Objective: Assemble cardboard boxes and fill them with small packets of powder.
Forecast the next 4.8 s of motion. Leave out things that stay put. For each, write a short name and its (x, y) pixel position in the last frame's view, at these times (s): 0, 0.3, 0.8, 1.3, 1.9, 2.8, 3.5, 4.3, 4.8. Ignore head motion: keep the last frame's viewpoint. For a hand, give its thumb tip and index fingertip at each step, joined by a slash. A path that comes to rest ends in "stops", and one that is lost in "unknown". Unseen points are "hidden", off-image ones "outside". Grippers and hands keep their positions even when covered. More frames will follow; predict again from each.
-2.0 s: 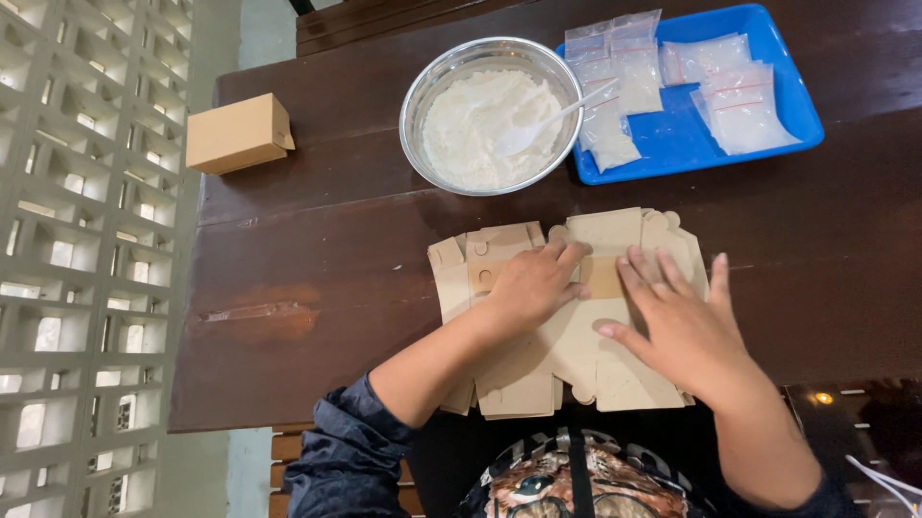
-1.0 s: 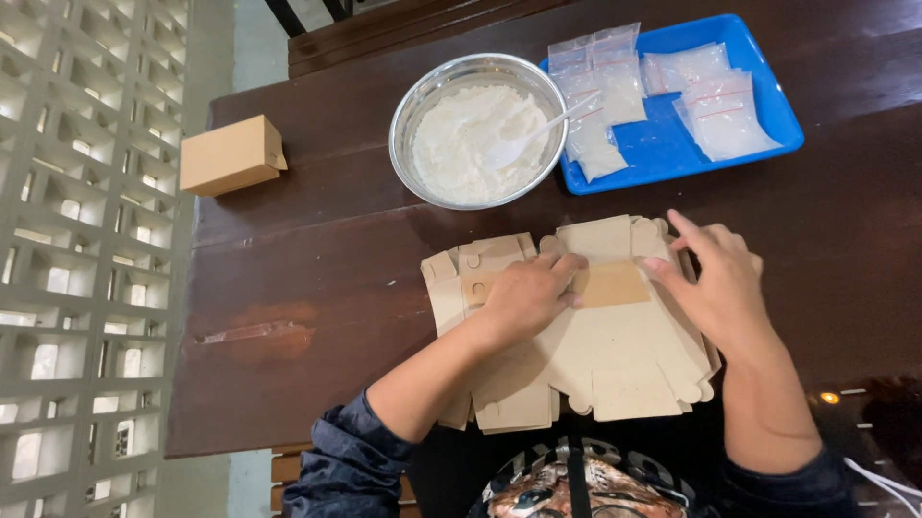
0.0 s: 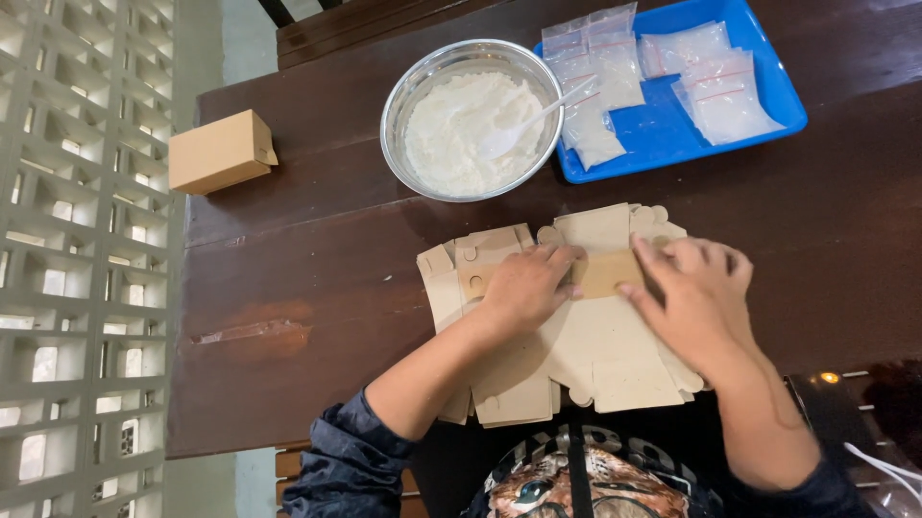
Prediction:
left hand: (581, 290)/(579, 257) (578, 289)/(579, 259) (580, 290)/(574, 258) (580, 296)/(572, 249) (582, 294)/(546, 228) (580, 300)/(547, 260) (571, 311)/(553, 271) (555, 325)/(540, 290) (535, 290)/(531, 287)
right hand: (623, 287)/(634, 239) (610, 305)/(621, 253) (626, 288)/(632, 262) (632, 287)/(647, 234) (636, 285)/(666, 236) (598, 308)/(623, 247) (559, 321)/(568, 262) (561, 340)/(544, 267) (548, 328)/(540, 271)

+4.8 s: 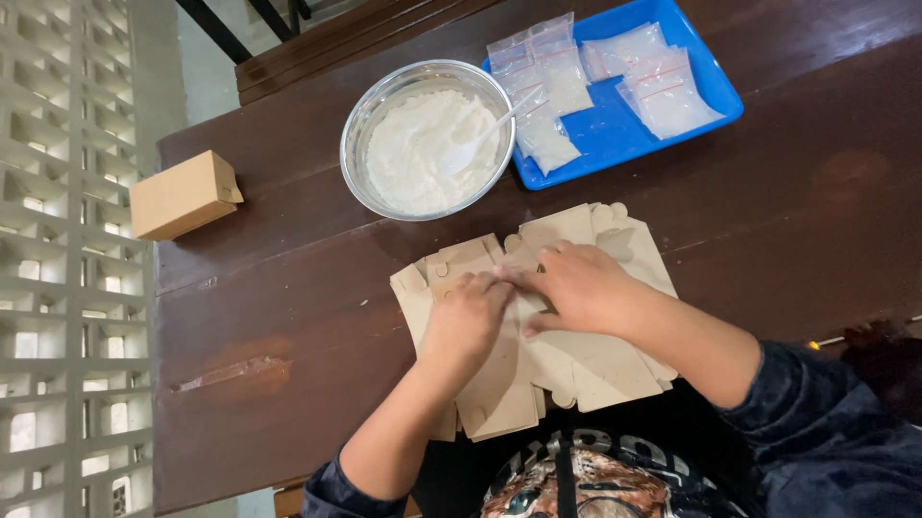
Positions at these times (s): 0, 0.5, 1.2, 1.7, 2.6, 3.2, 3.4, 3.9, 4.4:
left hand: (508, 298)/(505, 295) (491, 293)/(479, 277) (485, 307)/(469, 273) (482, 315)/(463, 272) (477, 315)/(454, 272) (477, 315)/(453, 275) (475, 314)/(453, 273) (476, 316)/(453, 273) (454, 329)/(423, 291)
right hand: (523, 334)/(512, 278) (535, 338)/(544, 278) (515, 337)/(505, 271) (520, 334)/(513, 274) (490, 346)/(505, 294) (489, 328)/(519, 294) (481, 313)/(504, 288) (479, 312)/(497, 294) (481, 321)/(493, 294)

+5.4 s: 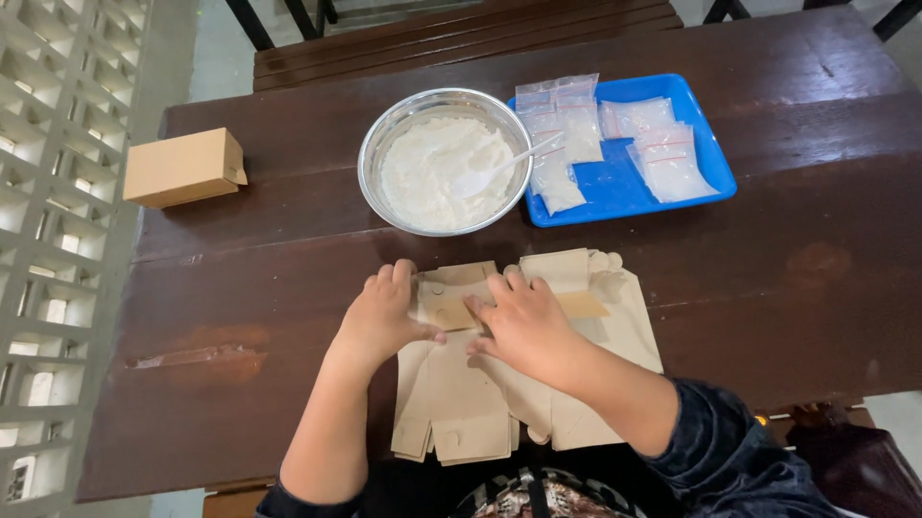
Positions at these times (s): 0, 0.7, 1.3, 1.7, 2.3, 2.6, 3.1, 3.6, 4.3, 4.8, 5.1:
left hand: (445, 345)/(413, 282) (437, 346)/(409, 292) (434, 342)/(409, 296) (437, 340)/(410, 304) (424, 341)/(401, 307) (412, 334)/(397, 305) (415, 335)/(400, 298) (424, 341)/(404, 306) (417, 338)/(406, 299) (410, 340)/(402, 293) (420, 337)/(405, 297)
right hand: (468, 347)/(474, 306) (479, 354)/(488, 303) (443, 362)/(453, 323) (433, 358)/(454, 322) (423, 371)/(445, 327) (414, 372)/(439, 331) (421, 371)/(443, 330) (435, 372)/(456, 327) (425, 375)/(434, 326) (419, 366)/(427, 328) (426, 370)/(450, 332)

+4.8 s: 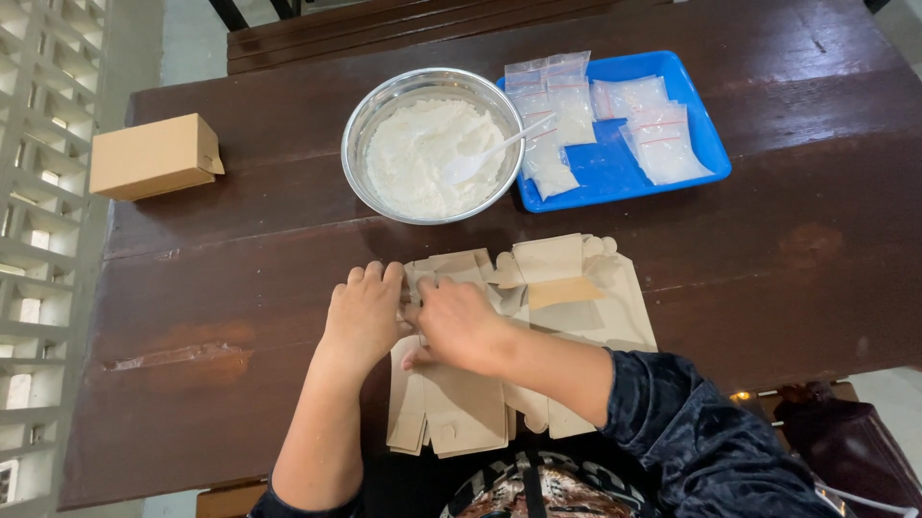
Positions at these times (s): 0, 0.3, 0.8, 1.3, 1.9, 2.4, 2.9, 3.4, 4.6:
flat brown cardboard box blank: (516, 377) (516, 377) (516, 379) (516, 378) (516, 374) (517, 377) (515, 358) (507, 350) (525, 246)
left hand: (403, 332)/(393, 285) (413, 329)/(396, 288) (417, 332)/(398, 292) (418, 332)/(396, 290) (405, 332)/(403, 289) (420, 331)/(410, 294) (426, 335)/(405, 283) (415, 333)/(403, 299) (330, 330)/(413, 257)
right hand: (412, 359)/(420, 320) (421, 363)/(443, 324) (424, 362)/(440, 316) (418, 361)/(431, 310) (402, 361)/(430, 330) (430, 369)/(449, 319) (461, 353)/(487, 294) (479, 320)/(483, 272) (586, 202)/(607, 201)

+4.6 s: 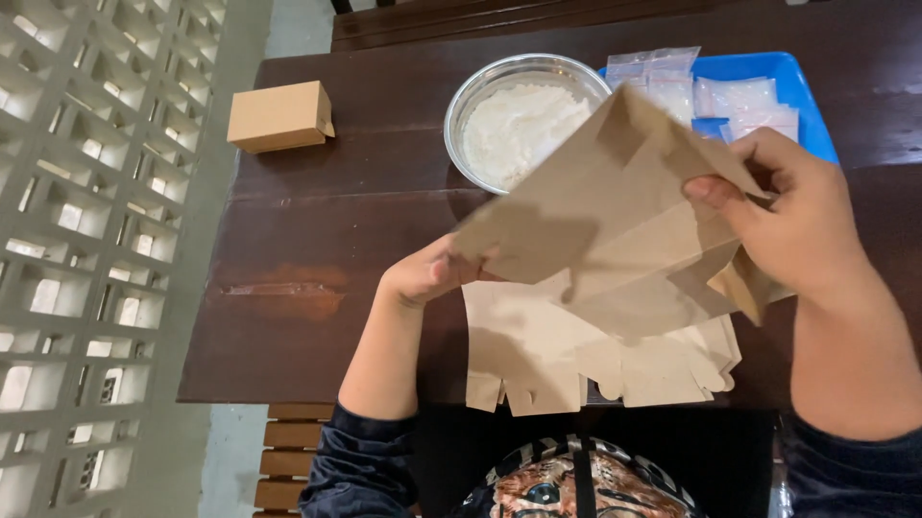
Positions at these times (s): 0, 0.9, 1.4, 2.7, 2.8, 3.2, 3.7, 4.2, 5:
flat brown cardboard box blank: (627, 216) (593, 307) (585, 316) (581, 316) (580, 316) (577, 318) (582, 314) stops
left hand: (440, 268)/(512, 218) (512, 280)/(518, 226) (499, 282)/(471, 237) (676, 369)/(658, 341) (671, 368)/(657, 334) (670, 369)/(657, 327) (667, 369)/(650, 320) (671, 368)/(648, 319) (678, 386)/(647, 317)
right hand: (693, 181)/(715, 183) (560, 257)/(565, 244) (698, 367)/(668, 328) (670, 333)/(683, 303) (668, 336)/(683, 299) (669, 324)/(691, 291) (694, 327)/(717, 299) (688, 329)/(729, 310) (689, 336)/(725, 313)

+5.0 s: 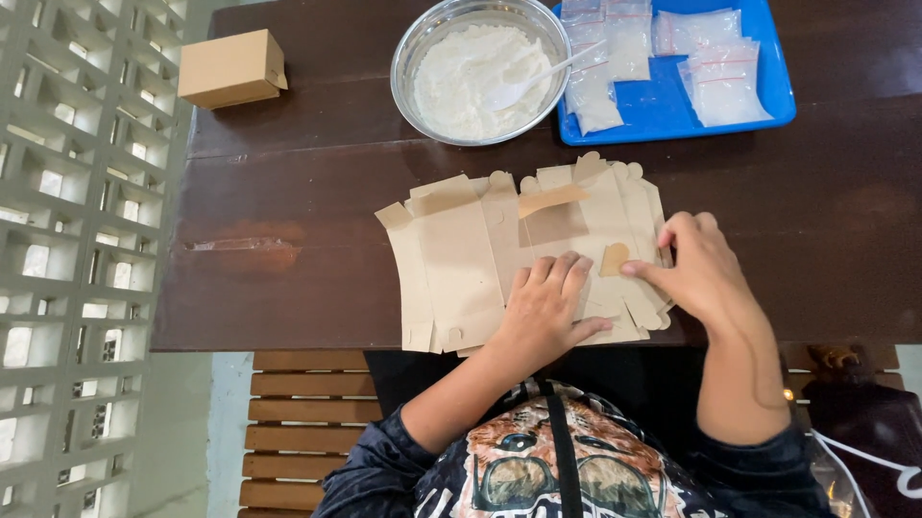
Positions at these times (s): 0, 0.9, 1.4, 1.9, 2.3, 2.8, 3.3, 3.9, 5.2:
left hand: (612, 325)/(586, 260) (567, 278)/(559, 256) (545, 271)/(545, 242) (547, 270)/(544, 249) (546, 270)/(545, 250) (546, 269)/(547, 251) (542, 268)/(547, 251) (538, 280)/(545, 266) (544, 323)/(538, 255)
right hand: (626, 277)/(662, 254) (623, 278)/(658, 256) (627, 277)/(617, 263) (591, 312)/(560, 286) (587, 310)/(550, 291) (604, 314)/(584, 298) (580, 318)/(549, 292) (607, 317)/(573, 291) (620, 320)/(588, 294)

